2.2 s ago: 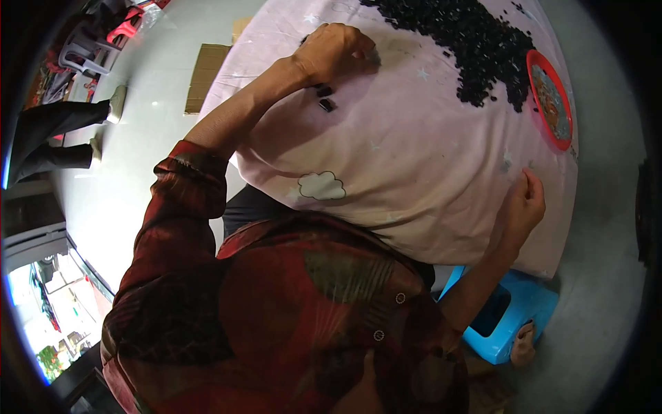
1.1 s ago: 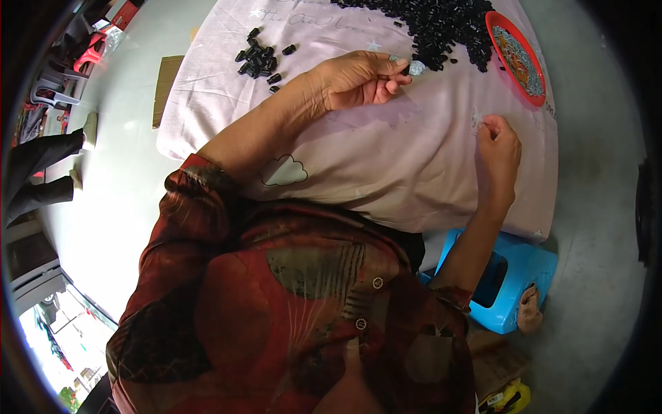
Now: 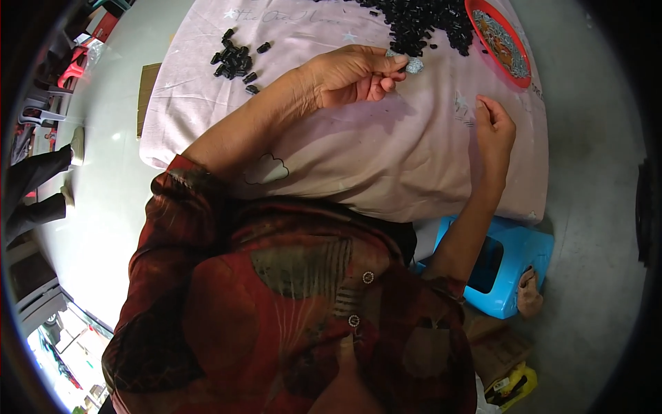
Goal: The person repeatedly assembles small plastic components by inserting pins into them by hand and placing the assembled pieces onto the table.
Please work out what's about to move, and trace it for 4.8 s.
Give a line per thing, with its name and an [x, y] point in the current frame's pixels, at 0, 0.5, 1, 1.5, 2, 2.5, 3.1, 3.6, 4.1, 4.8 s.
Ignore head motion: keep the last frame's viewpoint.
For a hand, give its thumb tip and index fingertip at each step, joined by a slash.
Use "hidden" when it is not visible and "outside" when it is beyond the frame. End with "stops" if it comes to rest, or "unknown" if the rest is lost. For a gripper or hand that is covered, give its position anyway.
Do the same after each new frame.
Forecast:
small black plastic insert: [401, 69] [406, 66] [404, 65] [403, 68] [395, 67] [402, 75] [403, 72] [399, 69] [438, 64] [440, 75]
left hand: [400, 56]/[402, 65] [405, 53]/[404, 66] [402, 56]/[400, 63] [401, 59]/[399, 69] [395, 58]/[392, 69] [394, 68]/[402, 67] [395, 66]/[401, 62] [392, 62]/[395, 59] [411, 70]/[406, 50] [377, 19]/[385, 12]
right hand: [482, 105]/[480, 96] [445, 82]/[442, 76] [480, 100]/[478, 93] [481, 107]/[485, 98] [468, 96]/[471, 95] [440, 84]/[438, 75] [411, 78]/[419, 68] [408, 72]/[411, 62] [443, 69]/[441, 62] [437, 76]/[438, 70]

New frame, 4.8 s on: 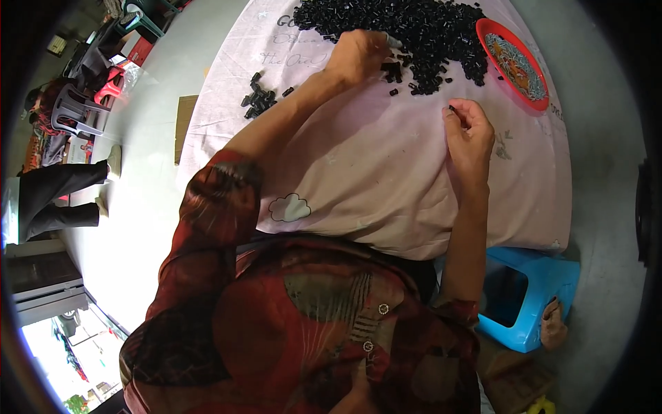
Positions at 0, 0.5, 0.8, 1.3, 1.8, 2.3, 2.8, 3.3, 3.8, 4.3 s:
small black plastic insert: [452, 109] [446, 109] [443, 108] [443, 108] [443, 105] [418, 87] [417, 98] [409, 100] [405, 100] [403, 100]
left hand: [389, 56]/[397, 49] [407, 66]/[410, 56] [409, 71]/[410, 61] [399, 59]/[398, 53] [408, 70]/[406, 64] [393, 77]/[396, 85] [387, 87]/[396, 87] [388, 84]/[395, 92] [393, 85]/[395, 94] [398, 91]/[398, 100]
right hand: [449, 111]/[450, 104] [446, 112]/[446, 105] [444, 112]/[443, 105] [443, 111]/[444, 104] [444, 110]/[444, 102] [425, 95]/[422, 85] [423, 102]/[425, 94] [415, 105]/[418, 98] [406, 105]/[411, 99] [406, 107]/[410, 101]

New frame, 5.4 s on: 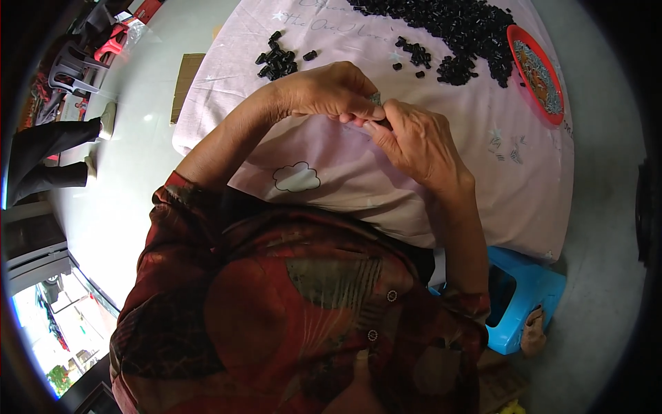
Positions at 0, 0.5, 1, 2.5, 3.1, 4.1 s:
black plastic housing: [381, 121] [375, 125] [299, 61] hidden hidden hidden
small black plastic insert: hidden hidden hidden [429, 94] [433, 101] [433, 81]
left hand: [382, 114]/[366, 123] [378, 116]/[361, 128] [294, 58]/[296, 48] [428, 90]/[423, 96] [429, 85]/[427, 86] [405, 42]/[412, 38]
right hand: [374, 121]/[393, 118] [363, 128]/[381, 125] [496, 124]/[502, 127] [434, 101]/[440, 95] [440, 106]/[442, 87] [444, 82]/[443, 74]

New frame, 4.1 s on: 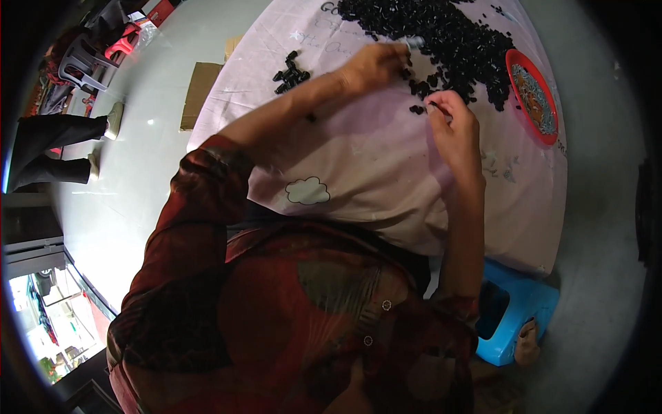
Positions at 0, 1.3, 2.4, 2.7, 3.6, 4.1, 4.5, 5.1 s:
small black plastic insert: [432, 105] [448, 104] [435, 101] hidden hidden hidden hidden hidden
black plastic housing: hidden hidden [431, 103] [422, 90] [413, 118] [404, 130] [382, 142] [354, 101]
left hand: [408, 67]/[414, 64] [404, 58]/[405, 51] [428, 104]/[428, 110] [415, 87]/[420, 91] [408, 106]/[408, 113] [408, 121]/[397, 131] [389, 135]/[378, 143] [353, 112]/[344, 114]
right hand: [442, 106]/[441, 98] [449, 108]/[453, 99] [439, 105]/[445, 98] [445, 108]/[451, 99] [410, 123]/[416, 98] [398, 129]/[411, 116] [377, 145]/[390, 140] [417, 131]/[427, 129]

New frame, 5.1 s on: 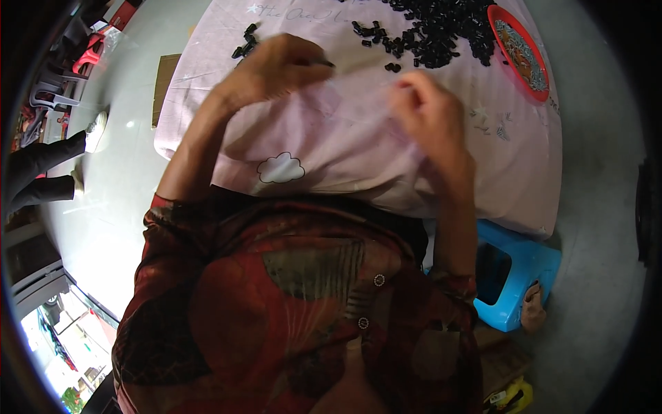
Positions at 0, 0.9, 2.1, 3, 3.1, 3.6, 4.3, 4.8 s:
small black plastic insert: hidden hidden [405, 62] [422, 75] [419, 75] [422, 78] [425, 73] [428, 88]
black plastic housing: hidden hidden hidden hidden hidden hidden [405, 52] [412, 79]
left hand: [327, 76]/[318, 80] [373, 47]/[376, 39] [402, 51]/[393, 62] [362, 28]/[363, 23] [363, 40]/[366, 31] [372, 46]/[367, 42] [399, 51]/[403, 56] [405, 70]/[410, 71]
right hand: [402, 91]/[412, 89] [454, 87]/[456, 86] [409, 69]/[412, 61] [420, 78]/[419, 68] [418, 78]/[417, 70] [422, 80]/[420, 76] [427, 78]/[428, 71] [436, 87]/[439, 81]

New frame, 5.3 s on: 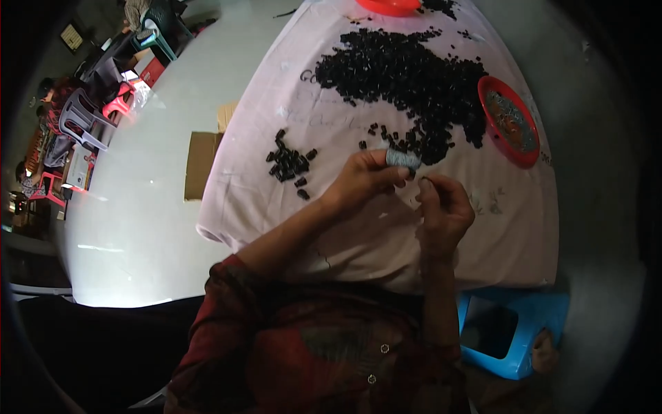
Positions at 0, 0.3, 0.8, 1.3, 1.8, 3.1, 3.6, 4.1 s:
small black plastic insert: [424, 178] [427, 186] [429, 184] [431, 192] [436, 188] [432, 196] stops
black plastic housing: [411, 174] [413, 185] [410, 174] [409, 184] [385, 193] stops
left hand: [404, 173]/[409, 170] [405, 183]/[412, 179] [402, 171]/[411, 175] [402, 178]/[407, 185] [386, 167]/[387, 162] [410, 144]/[416, 131] [418, 118]/[419, 108] [410, 123]/[415, 119]
right hand: [427, 183]/[429, 179] [427, 190]/[430, 185] [436, 185]/[436, 180] [436, 195]/[436, 187] [442, 190]/[441, 180] [436, 198]/[436, 190] stops

